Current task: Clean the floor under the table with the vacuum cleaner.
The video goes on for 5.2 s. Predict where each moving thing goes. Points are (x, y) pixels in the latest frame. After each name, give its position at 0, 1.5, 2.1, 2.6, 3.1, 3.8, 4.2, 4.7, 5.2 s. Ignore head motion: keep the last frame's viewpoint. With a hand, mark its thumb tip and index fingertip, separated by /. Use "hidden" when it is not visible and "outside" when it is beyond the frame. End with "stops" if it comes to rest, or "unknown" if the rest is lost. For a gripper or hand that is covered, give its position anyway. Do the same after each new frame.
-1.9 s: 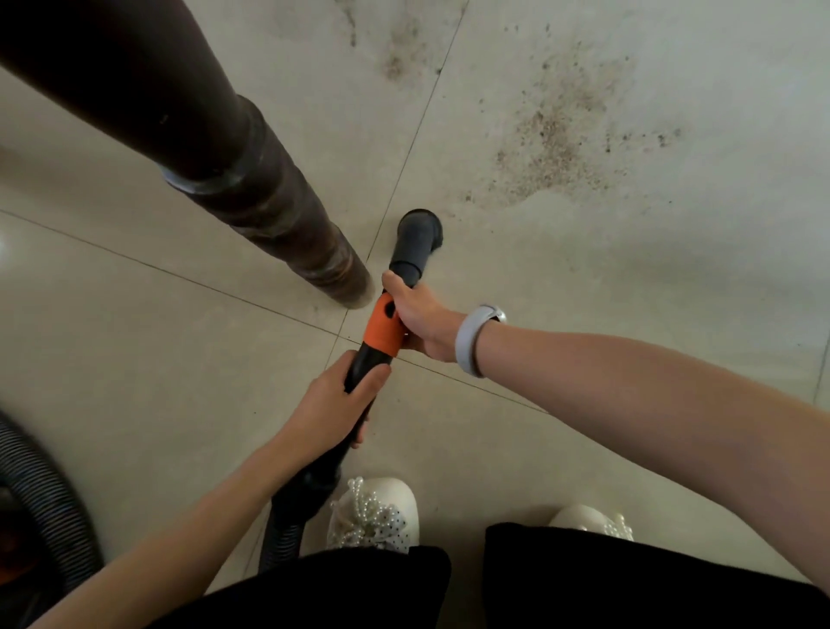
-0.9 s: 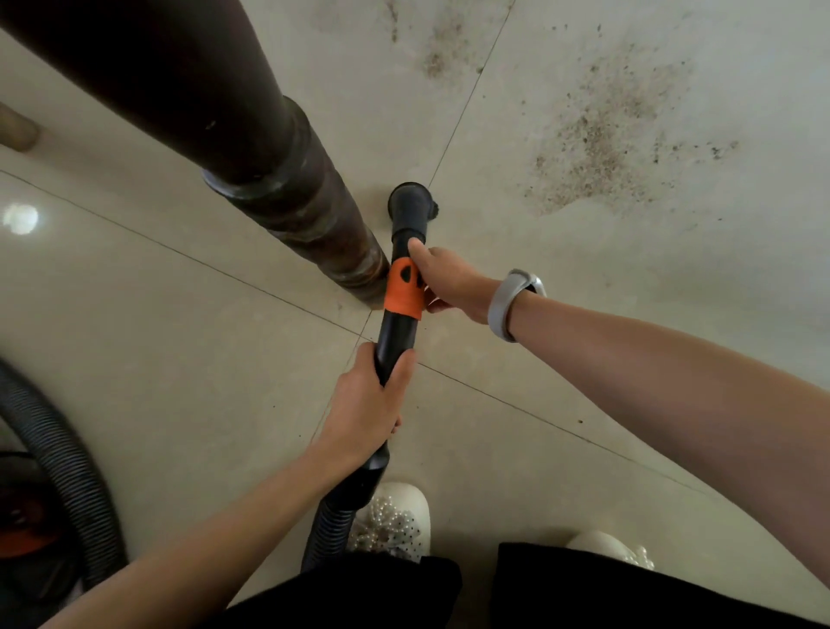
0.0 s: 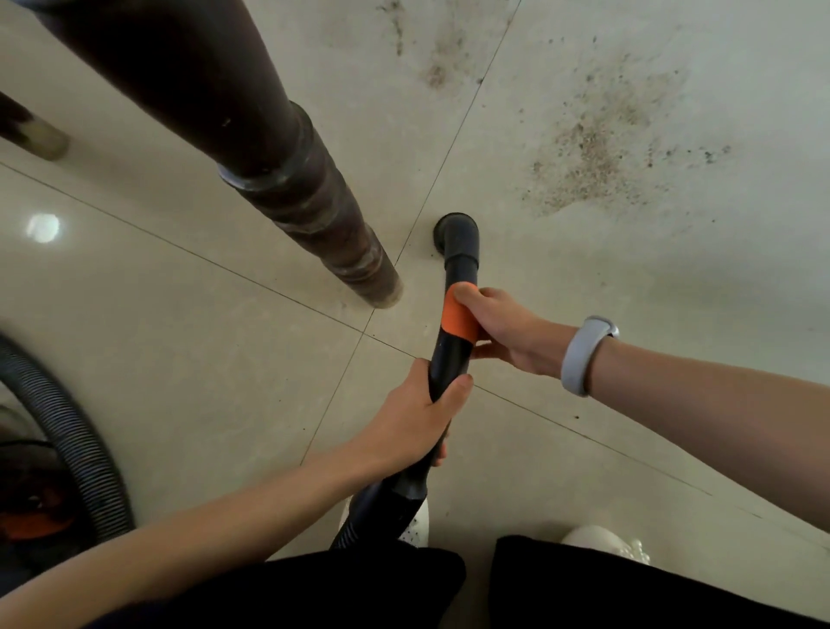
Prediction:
black and orange vacuum wand with hose: (454, 348) (466, 283) (570, 307) (561, 267) (451, 277) (470, 254) (575, 259) (693, 261) (618, 237)
left hand: (469, 375)/(452, 382) (466, 309)/(452, 309) (565, 331)/(541, 336) (558, 301)/(530, 305) (454, 311)/(443, 322) (481, 274)/(465, 292) (569, 319)/(543, 307) (658, 305)/(628, 284) (574, 291)/(555, 271)
right hand: (451, 293)/(448, 305) (476, 236)/(468, 245) (589, 274)/(576, 277) (600, 214)/(575, 230) (451, 219)/(450, 235) (476, 197)/(475, 217) (590, 203)/(587, 219) (735, 201)/(720, 216) (648, 182)/(623, 202)

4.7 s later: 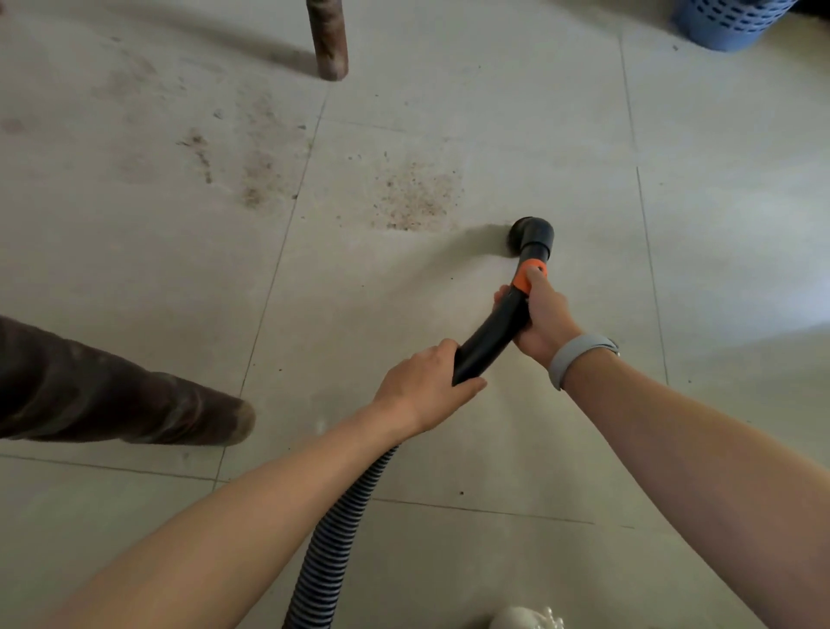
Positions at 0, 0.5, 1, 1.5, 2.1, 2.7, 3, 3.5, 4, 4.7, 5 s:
black and orange vacuum wand with hose: (501, 324) (439, 317) (330, 318) (349, 304) (416, 282) (398, 258) (459, 255) (345, 244) (466, 253) hidden hidden
left hand: (483, 372)/(458, 356) (413, 378)/(394, 362) (320, 376)/(303, 372) (345, 351)/(333, 346) (400, 324)/(387, 316) (388, 299)/(377, 294) (439, 295)/(425, 288) (346, 283)/(332, 284) (451, 292)/(437, 287) unknown
right hand: (514, 270)/(510, 282) (449, 266)/(438, 284) (324, 262)/(326, 286) (347, 241)/(351, 261) (420, 224)/(419, 244) (397, 198)/(397, 220) (469, 202)/(462, 226) (340, 183)/(338, 211) (476, 198)/(472, 225) outside unknown

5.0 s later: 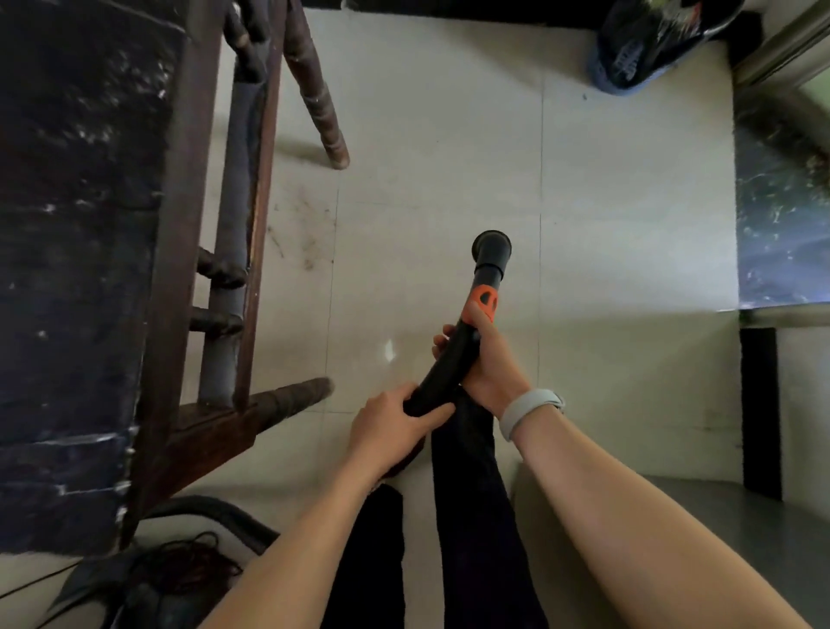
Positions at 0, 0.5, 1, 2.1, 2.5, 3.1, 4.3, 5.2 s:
black and orange vacuum wand with hose: (458, 353) (506, 132) (458, 93) (447, 200) (440, 205) (451, 241) (398, 244) (417, 262)
left hand: (455, 403)/(436, 404) (524, 162)/(507, 187) (481, 105)/(472, 134) (452, 224)/(442, 230) (450, 217)/(444, 228) (458, 243)/(454, 256) (407, 243)/(408, 260) (426, 263)/(427, 278)
right hand: (459, 303)/(452, 317) (492, 79)/(494, 105) (436, 64)/(444, 85) (436, 177)/(441, 183) (427, 181)/(432, 193) (440, 229)/(449, 231) (380, 223)/(387, 229) (393, 246)/(401, 249)

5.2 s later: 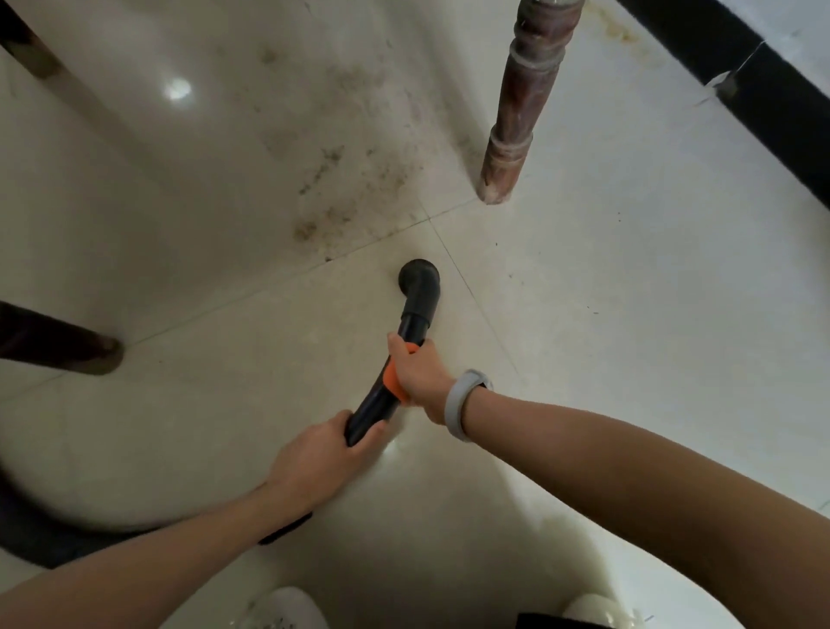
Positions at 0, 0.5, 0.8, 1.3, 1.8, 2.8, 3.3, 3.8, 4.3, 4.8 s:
black and orange vacuum wand with hose: (384, 396) (513, 490) (515, 392) (435, 336) (288, 360) (299, 327) (337, 309) (365, 344) (426, 327) (449, 318)
left hand: (386, 418)/(364, 435) (501, 510)/(463, 495) (517, 410)/(472, 415) (435, 346)/(402, 376) (283, 369)/(279, 412) (208, 488)/(223, 488) (348, 463)/(341, 494) (302, 422)/(275, 369) (310, 422)/(279, 364) (292, 413)/(278, 366)
right hand: (391, 334)/(393, 352) (549, 451)/(541, 471) (551, 351)/(538, 372) (458, 288)/(457, 309) (285, 313)/(298, 329) (292, 271)/(306, 278) (292, 275)/(310, 263) (329, 326)/(337, 307) (405, 296)/(418, 290) (432, 283)/(445, 281)

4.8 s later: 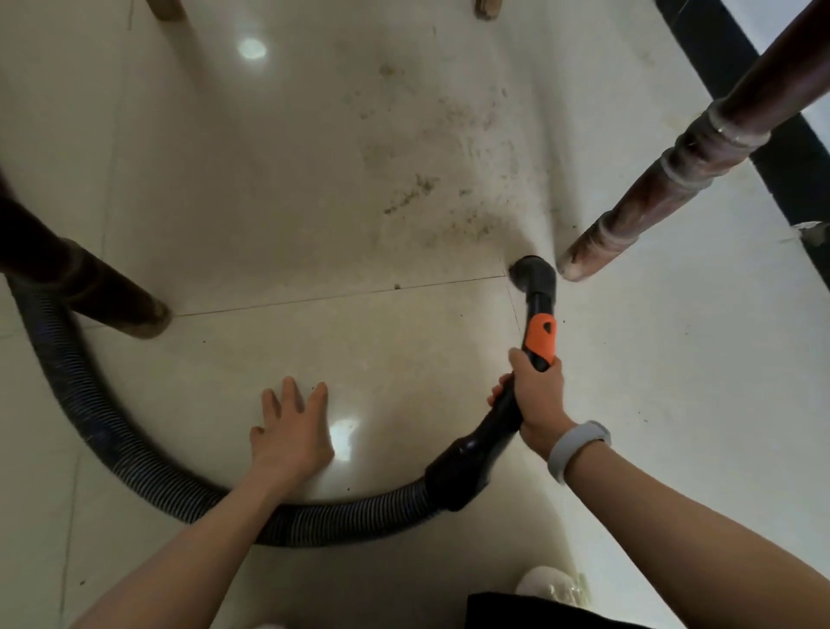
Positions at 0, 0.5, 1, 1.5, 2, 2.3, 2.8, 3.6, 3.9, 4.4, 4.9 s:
black and orange vacuum wand with hose: (516, 393) (463, 361) (429, 355) (507, 333) (410, 338) (409, 348) (386, 320) (496, 295) (528, 314) (501, 322) (521, 297)
left hand: (322, 435)/(320, 381) (329, 432)/(313, 370) (334, 405)/(316, 332) (332, 405)/(312, 326) (320, 392)/(313, 324) (319, 394)/(296, 321) (321, 395)/(295, 320) (312, 381)/(295, 321) (327, 358)/(294, 320) (343, 357)/(311, 324) (361, 352)/(345, 341)
right hand: (509, 352)/(521, 353) (444, 322)/(459, 321) (411, 324)/(426, 318) (500, 289)/(511, 293) (389, 307)/(402, 301) (388, 321)/(399, 314) (364, 288)/(377, 275) (492, 257)/(506, 251) (529, 276)/(545, 273) (496, 291)/(509, 289) (517, 264)/(528, 269)

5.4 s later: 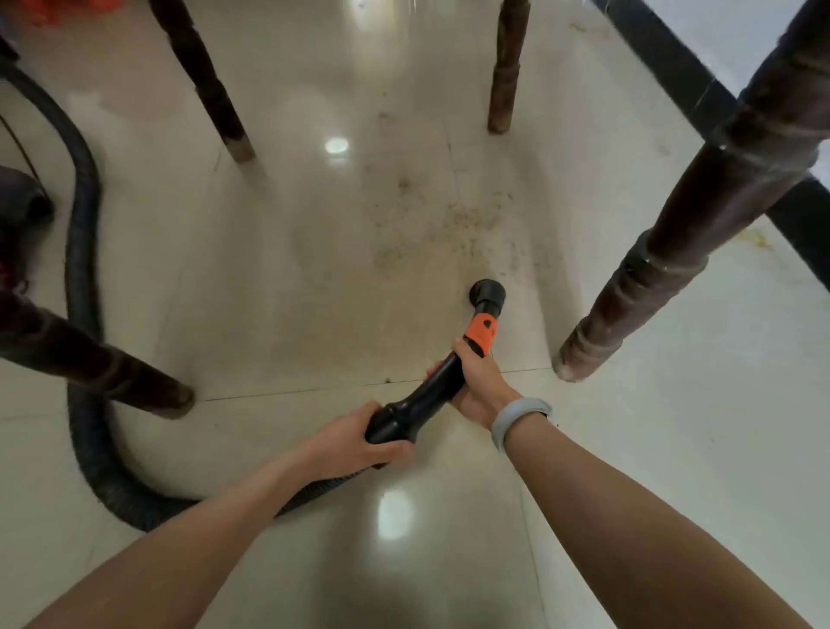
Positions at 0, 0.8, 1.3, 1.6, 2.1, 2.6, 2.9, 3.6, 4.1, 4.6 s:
black and orange vacuum wand with hose: (451, 372) (491, 324) (484, 338) (438, 315) (336, 329) (414, 347) (324, 347) (235, 339) (231, 330) (284, 382)
left hand: (411, 448)/(396, 429) (441, 376)/(427, 358) (446, 380)/(427, 370) (405, 368)/(391, 363) (339, 401)/(338, 392) (385, 422)/(378, 411) (311, 431)/(313, 415) (244, 386)/(236, 389) (235, 362)/(220, 337) (270, 423)/(266, 391)
right hand: (446, 344)/(453, 351) (478, 318)/(484, 324) (491, 312)/(496, 327) (439, 293)/(452, 304) (317, 316)/(349, 316) (409, 333)/(426, 331) (304, 337)/(336, 327) (249, 327)/(270, 321) (377, 413)/(374, 382) (393, 409)/(392, 380)

